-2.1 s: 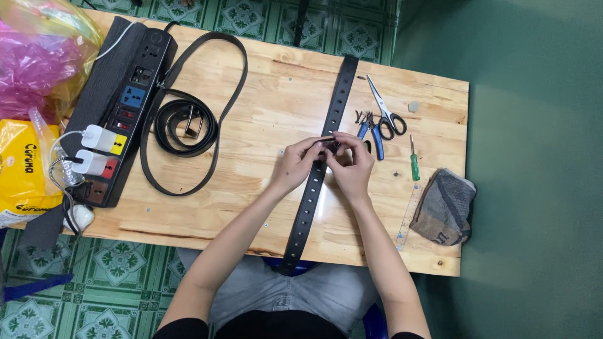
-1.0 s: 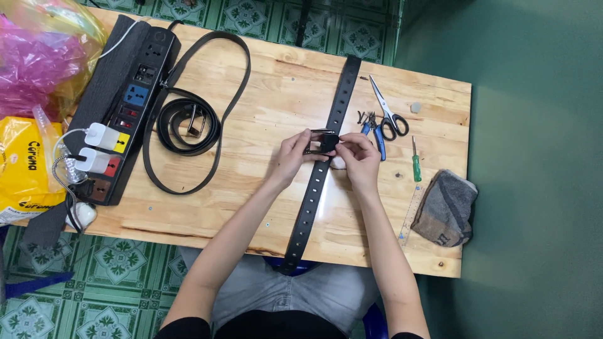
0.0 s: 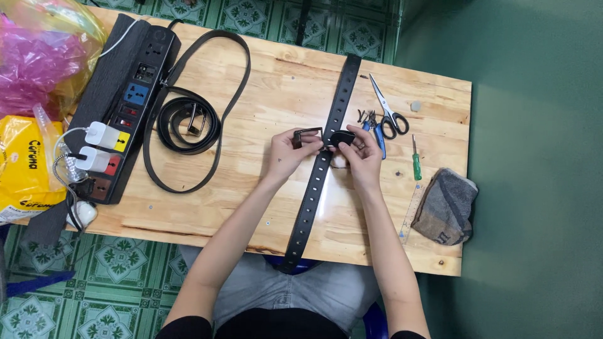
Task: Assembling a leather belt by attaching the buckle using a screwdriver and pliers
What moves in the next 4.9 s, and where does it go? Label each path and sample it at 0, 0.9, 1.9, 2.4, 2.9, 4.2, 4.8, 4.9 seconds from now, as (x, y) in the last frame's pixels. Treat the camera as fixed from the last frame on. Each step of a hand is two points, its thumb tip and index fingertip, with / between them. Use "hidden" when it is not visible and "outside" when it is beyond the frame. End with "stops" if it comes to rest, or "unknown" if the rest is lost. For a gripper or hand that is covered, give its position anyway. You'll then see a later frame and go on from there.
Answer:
metal belt buckle: (307, 137) (296, 129) (303, 135) (307, 137) (304, 135) (309, 143) (312, 149) (313, 148)
left hand: (321, 143)/(317, 131) (312, 133)/(304, 125) (318, 140)/(312, 133) (320, 147)/(310, 119) (318, 141)/(310, 121) (322, 149)/(318, 128) (318, 146)/(315, 141) (319, 144)/(314, 143)
right hand: (341, 144)/(349, 127) (345, 145)/(347, 129) (337, 143)/(331, 139) (340, 143)/(339, 138) (350, 139)/(348, 136) (340, 143)/(339, 139) stops

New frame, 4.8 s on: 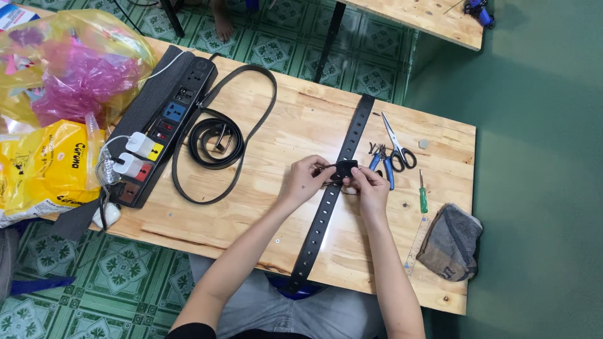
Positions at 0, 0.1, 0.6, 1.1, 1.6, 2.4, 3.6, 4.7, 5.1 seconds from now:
right hand: (353, 169)/(352, 166) (353, 168)/(353, 166) (354, 167)/(355, 165) (354, 167)/(355, 164) (354, 167)/(356, 164) (353, 166)/(355, 164) (342, 173)/(351, 172) stops

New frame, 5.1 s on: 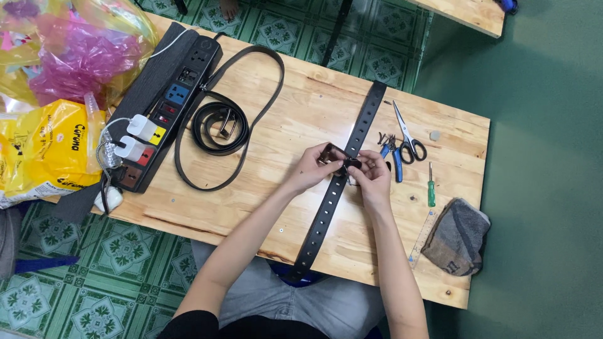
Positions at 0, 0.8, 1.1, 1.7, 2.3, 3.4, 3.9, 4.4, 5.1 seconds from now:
left hand: (343, 163)/(343, 154) (341, 156)/(340, 150) (342, 156)/(339, 153) (341, 159)/(337, 153) (341, 155)/(341, 149) (334, 148)/(334, 144) stops

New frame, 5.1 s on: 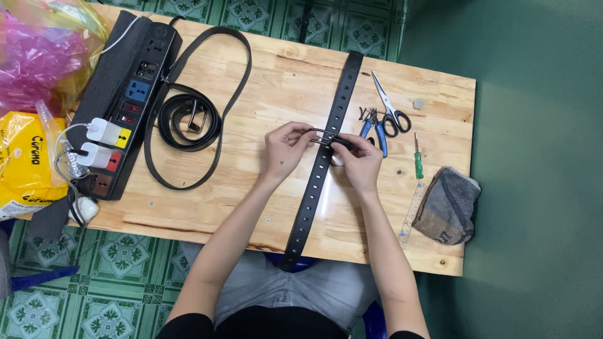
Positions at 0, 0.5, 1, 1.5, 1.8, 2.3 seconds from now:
metal belt buckle: (322, 137) (326, 144) (309, 143) (302, 140) stops
small black leather tab: (341, 143) (341, 153) (331, 150) (327, 143) stops
left hand: (313, 132)/(313, 127) (319, 136)/(321, 121) (326, 146)/(318, 127) (319, 138)/(310, 125) stops
right hand: (332, 143)/(340, 133) (338, 147)/(338, 144) (335, 145)/(336, 142) (330, 148)/(334, 128) (329, 148)/(330, 131) (333, 147)/(334, 137)

